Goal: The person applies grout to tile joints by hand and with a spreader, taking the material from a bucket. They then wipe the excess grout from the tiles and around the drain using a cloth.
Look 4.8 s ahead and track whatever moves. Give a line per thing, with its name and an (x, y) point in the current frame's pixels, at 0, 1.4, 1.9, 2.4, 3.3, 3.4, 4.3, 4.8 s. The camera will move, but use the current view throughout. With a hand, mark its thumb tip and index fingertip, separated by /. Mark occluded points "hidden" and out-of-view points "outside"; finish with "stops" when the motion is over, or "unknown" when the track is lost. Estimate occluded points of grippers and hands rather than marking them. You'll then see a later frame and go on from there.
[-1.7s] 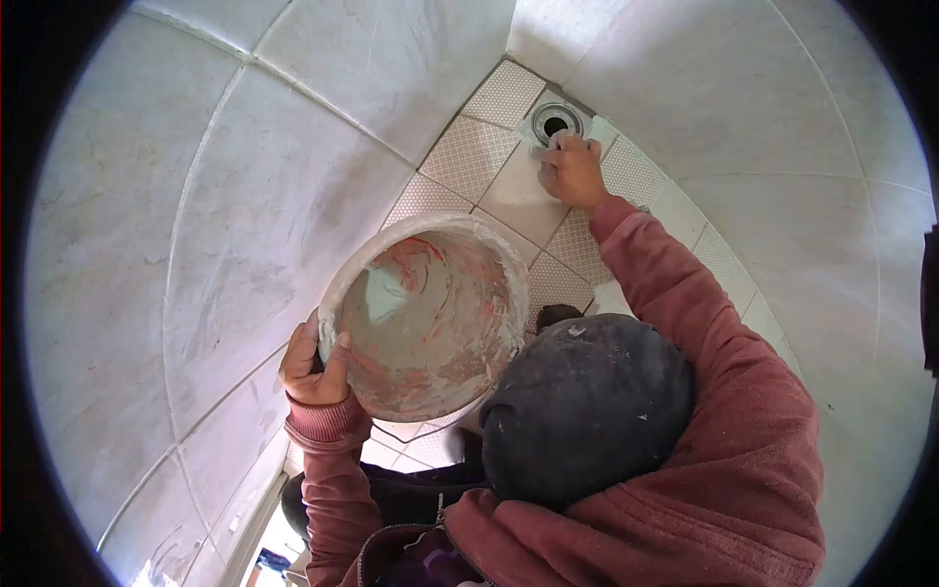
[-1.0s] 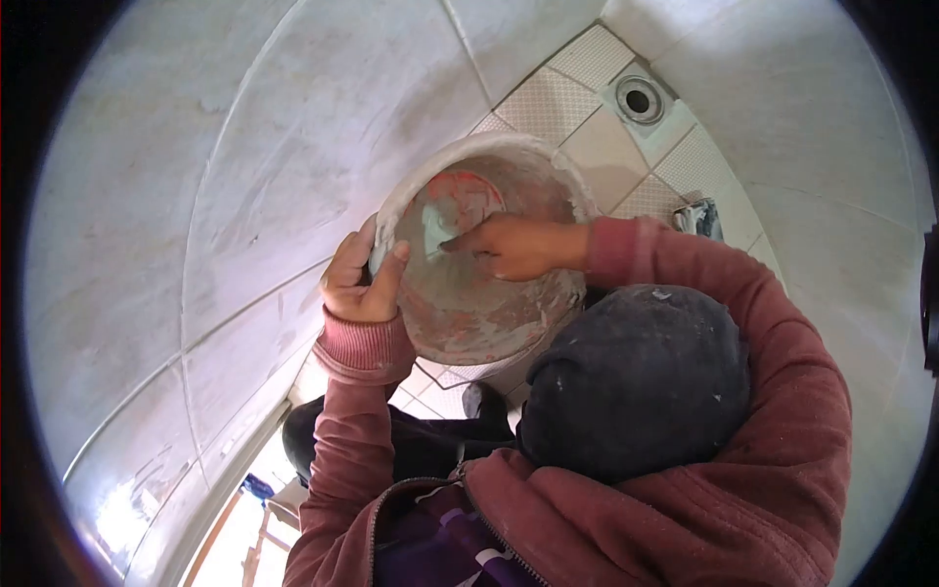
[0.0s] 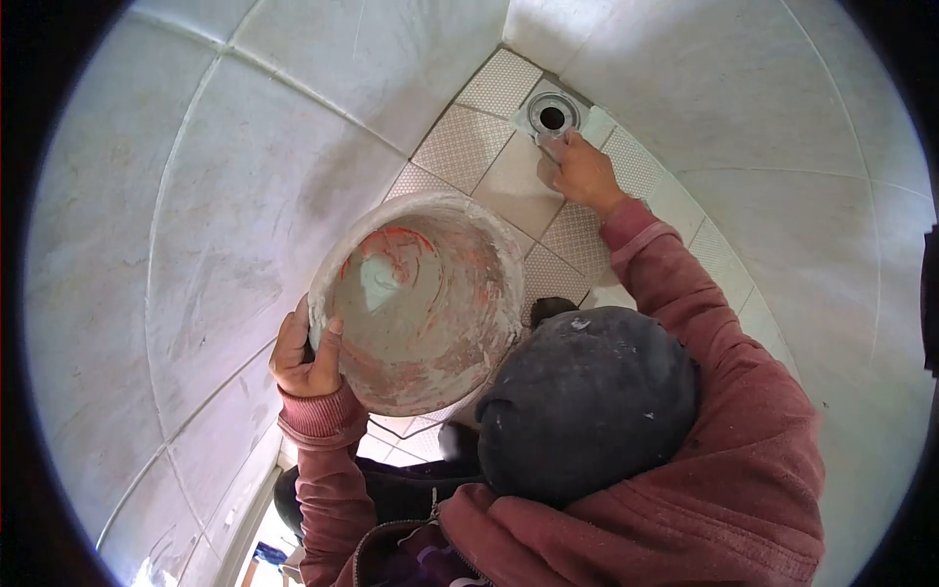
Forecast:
right hand: (549, 163)/(546, 142) (541, 154)/(532, 135) (542, 148)/(531, 129) (559, 153)/(540, 136) (560, 156)/(540, 140) (568, 160)/(550, 145) (557, 152)/(543, 135) (581, 161)/(569, 147)

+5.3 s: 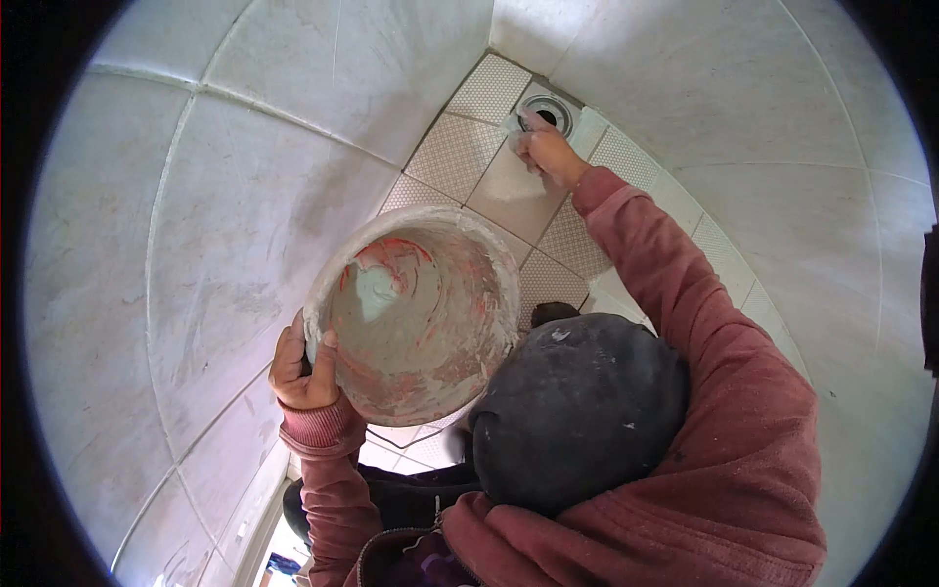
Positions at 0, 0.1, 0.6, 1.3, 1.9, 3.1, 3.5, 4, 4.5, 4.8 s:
right hand: (524, 142)/(521, 107) (513, 141)/(516, 106) (501, 148)/(502, 135) (507, 136)/(509, 112) (501, 146)/(503, 134) (539, 148)/(523, 121) (570, 187)/(560, 165) (559, 191)/(545, 172) (419, 334)/(385, 315) (422, 349)/(396, 339)

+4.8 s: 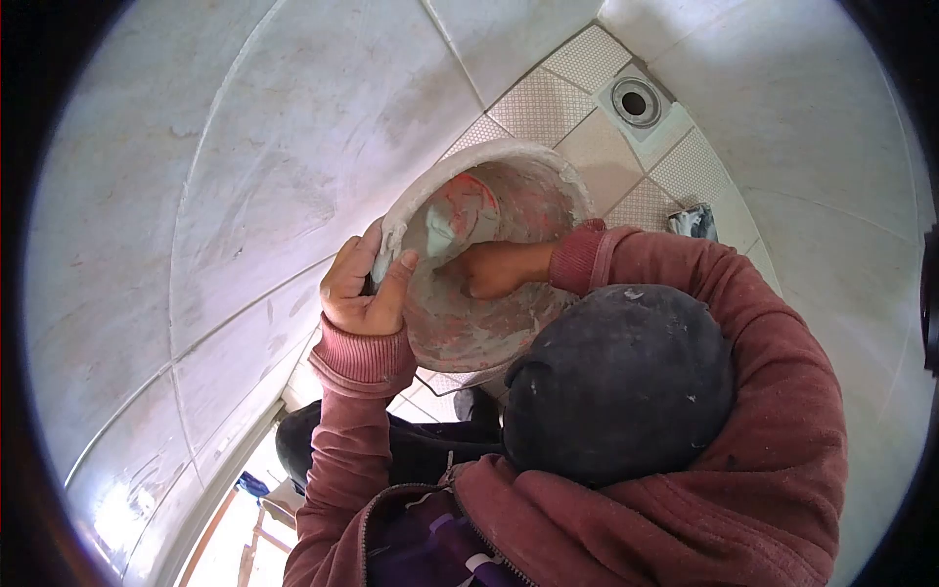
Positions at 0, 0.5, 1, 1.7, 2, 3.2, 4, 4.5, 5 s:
right hand: (469, 293)/(441, 277) (562, 208)/(544, 218) (616, 92)/(624, 67) (602, 100)/(611, 80) (618, 90)/(629, 70) (611, 83)/(619, 83) (578, 74)/(598, 48) (586, 56)/(616, 51) (576, 81)/(604, 45)

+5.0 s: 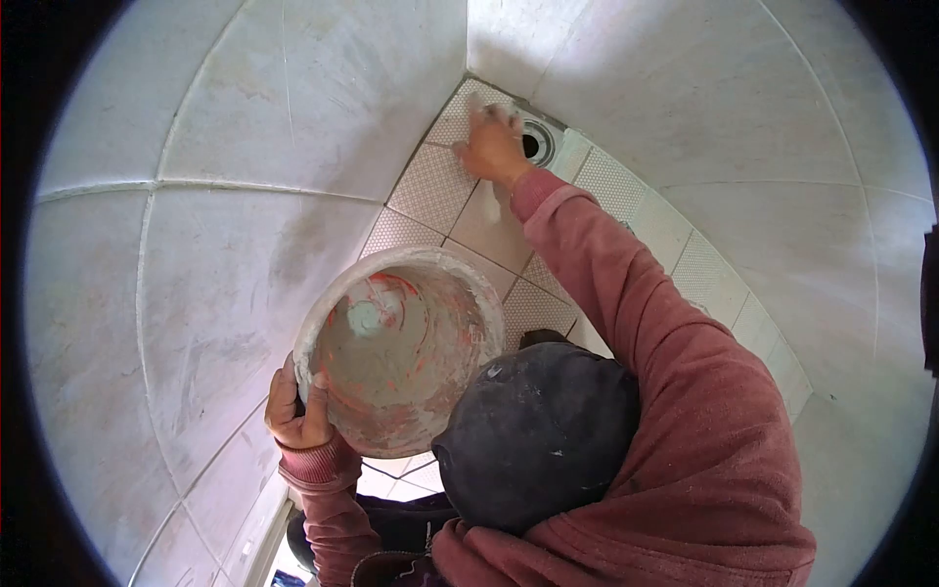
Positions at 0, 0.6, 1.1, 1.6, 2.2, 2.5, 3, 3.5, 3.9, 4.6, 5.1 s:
right hand: (456, 148)/(475, 100) (451, 139)/(452, 105) (486, 170)/(493, 131) (462, 147)/(475, 113) (440, 144)/(451, 117) (502, 140)/(516, 113) (492, 136)/(504, 106) (485, 143)/(494, 118) (479, 155)/(487, 117) (492, 159)/(500, 126) (482, 190)/(483, 157)

